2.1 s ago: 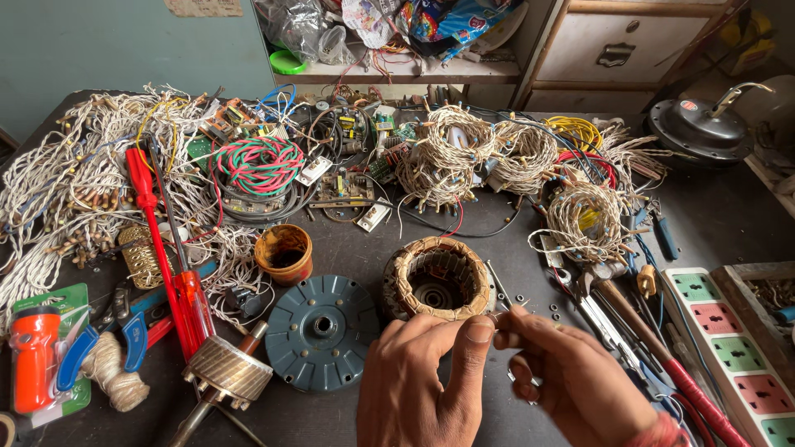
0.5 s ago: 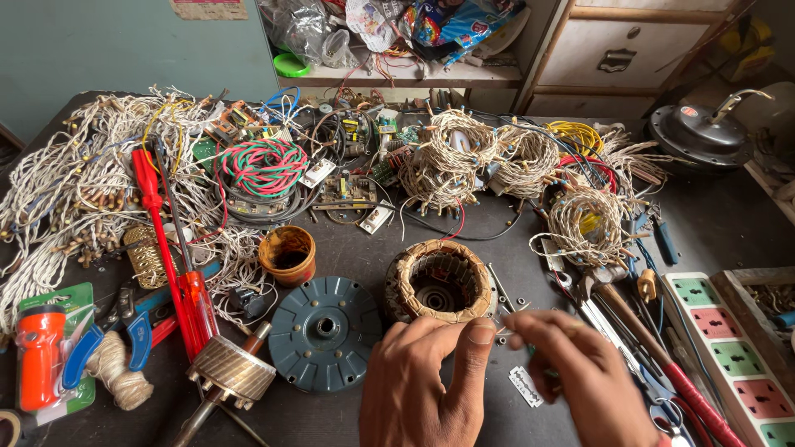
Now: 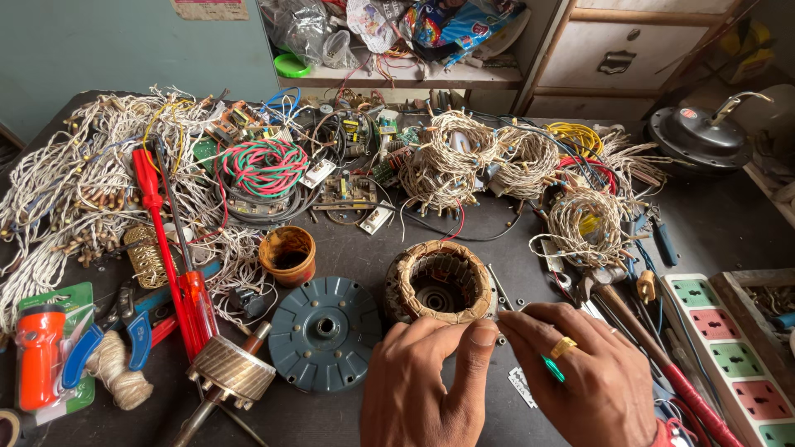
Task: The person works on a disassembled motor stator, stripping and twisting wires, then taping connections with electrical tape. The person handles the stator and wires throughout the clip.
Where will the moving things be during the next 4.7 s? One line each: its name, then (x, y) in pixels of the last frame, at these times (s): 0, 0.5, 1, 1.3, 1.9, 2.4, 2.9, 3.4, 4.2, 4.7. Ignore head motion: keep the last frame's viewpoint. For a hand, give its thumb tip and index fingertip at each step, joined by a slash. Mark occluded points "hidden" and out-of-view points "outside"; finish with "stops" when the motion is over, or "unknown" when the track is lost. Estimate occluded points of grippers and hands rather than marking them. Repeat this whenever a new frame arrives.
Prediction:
right hand: (514, 340)/(507, 315) (514, 341)/(506, 315) (516, 346)/(519, 315) (509, 341)/(502, 318) (509, 342)/(508, 311) (519, 324)/(502, 332) (512, 343)/(508, 325) (512, 351)/(506, 309) (520, 327)/(515, 320) (502, 334)/(496, 309)

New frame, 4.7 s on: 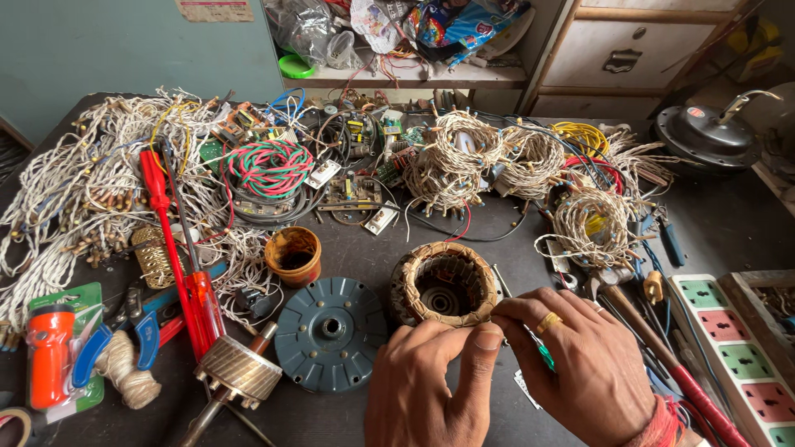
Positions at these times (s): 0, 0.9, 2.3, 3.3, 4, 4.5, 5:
left hand: (493, 325)/(480, 332) (481, 356)/(465, 313) (465, 349)/(463, 303) (469, 342)/(459, 311) (464, 347)/(460, 309) (461, 351)/(461, 313) (466, 343)/(451, 322)
right hand: (508, 334)/(502, 309) (494, 312)/(496, 333) (491, 326)/(485, 317) (523, 314)/(519, 305) (509, 337)/(491, 313) (486, 326)/(485, 311) (480, 314)/(491, 319)

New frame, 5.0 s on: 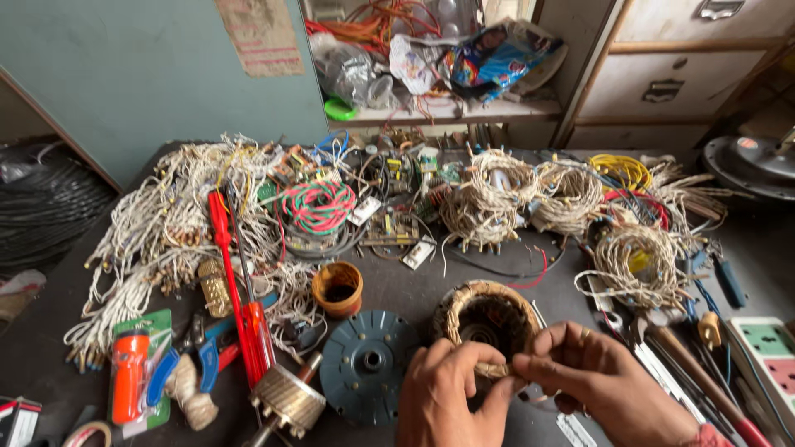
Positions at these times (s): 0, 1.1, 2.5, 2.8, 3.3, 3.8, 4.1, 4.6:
round motor stator with windings and lead wires: (489, 330) (490, 330) (486, 324) (460, 315) (455, 326) (489, 322) stops
left hand: (512, 386)/(496, 364) (509, 390)/(494, 357) (493, 388)/(474, 349) (466, 372)/(457, 352) (480, 382)/(458, 345) (511, 381)/(492, 348) (517, 380)/(493, 353) (498, 372)/(478, 338)
right hand: (525, 356)/(536, 362) (544, 389)/(526, 365) (533, 344)/(530, 329) (512, 356)/(512, 326) (615, 290)/(602, 278) (548, 361)/(542, 319) (552, 363)/(542, 322) (708, 306)/(716, 307)

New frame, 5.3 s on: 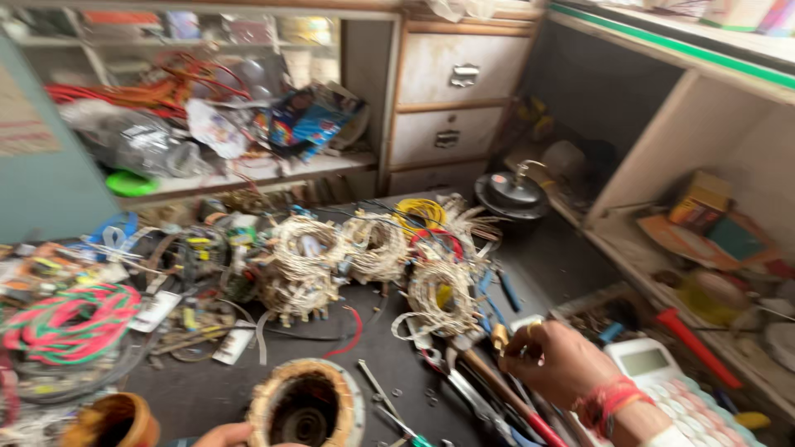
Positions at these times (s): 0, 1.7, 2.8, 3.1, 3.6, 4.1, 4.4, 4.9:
round motor stator with windings and lead wires: (307, 407) (156, 430) (221, 434) stops
black electrical tape roll: outside outside outside outside (258, 425) (317, 399) (323, 397) (334, 405)
left hand: (306, 445)/(287, 428) outside outside outside outside outside/(250, 397) (244, 438)/(257, 412) (248, 435)/(243, 430)
right hand: (500, 362)/(507, 351) (258, 407)/(253, 383) unknown

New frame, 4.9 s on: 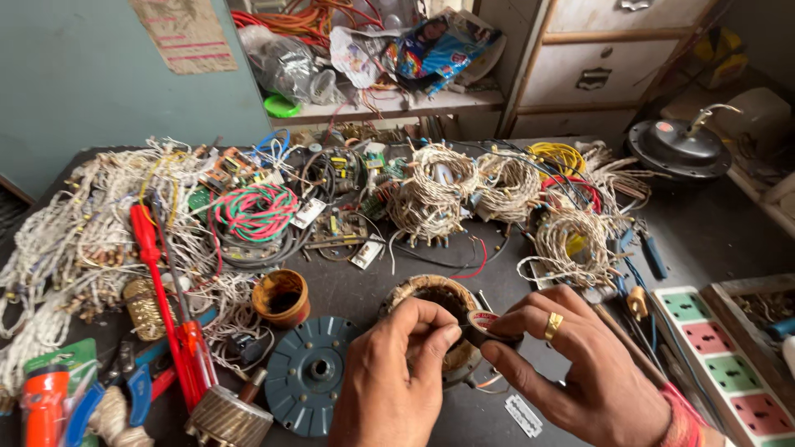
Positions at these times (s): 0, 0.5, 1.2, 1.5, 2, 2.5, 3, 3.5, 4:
black electrical tape roll: (492, 330) (501, 340) (492, 345) (493, 334) (496, 344) (504, 351) (511, 341) hidden hidden
left hand: (452, 327)/(444, 323) (473, 346)/(449, 306) (469, 345)/(473, 329) (463, 338)/(460, 324) (476, 346)/(461, 344) (478, 354)/(483, 333) (480, 346)/(478, 332) (502, 343)/(497, 330) (444, 342)/(457, 327)
right hand: (495, 365)/(484, 325) (502, 376)/(494, 338) (496, 379)/(485, 341) (494, 365)/(492, 330) (501, 376)/(487, 326) (497, 386)/(486, 320) (508, 370)/(490, 327) (538, 325)/(533, 295) (543, 340)/(547, 326)

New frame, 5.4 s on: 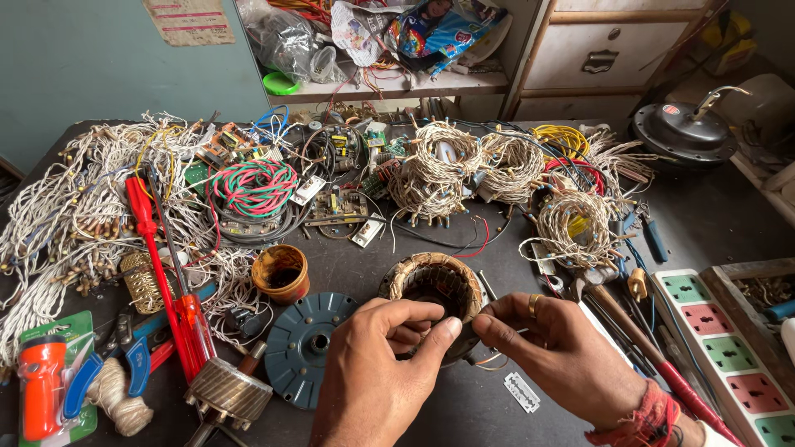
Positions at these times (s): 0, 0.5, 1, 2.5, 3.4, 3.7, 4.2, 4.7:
short strip of black tape: (452, 318) (442, 320) (440, 319) (444, 321) (443, 318) (442, 317) (442, 316) (433, 318)
left hand: (459, 321)/(436, 307) (451, 330)/(431, 300) (446, 331)/(430, 298) (429, 331)/(432, 305) (426, 327)/(434, 301) (427, 326)/(431, 299) (422, 328)/(427, 300) (412, 313)/(414, 291)
right hand: (482, 328)/(472, 329) (481, 333)/(470, 332) (472, 331)/(467, 325) (461, 336)/(449, 310) (466, 325)/(452, 302) (466, 323)/(452, 305) (463, 319)/(452, 306) (466, 313)/(452, 302)

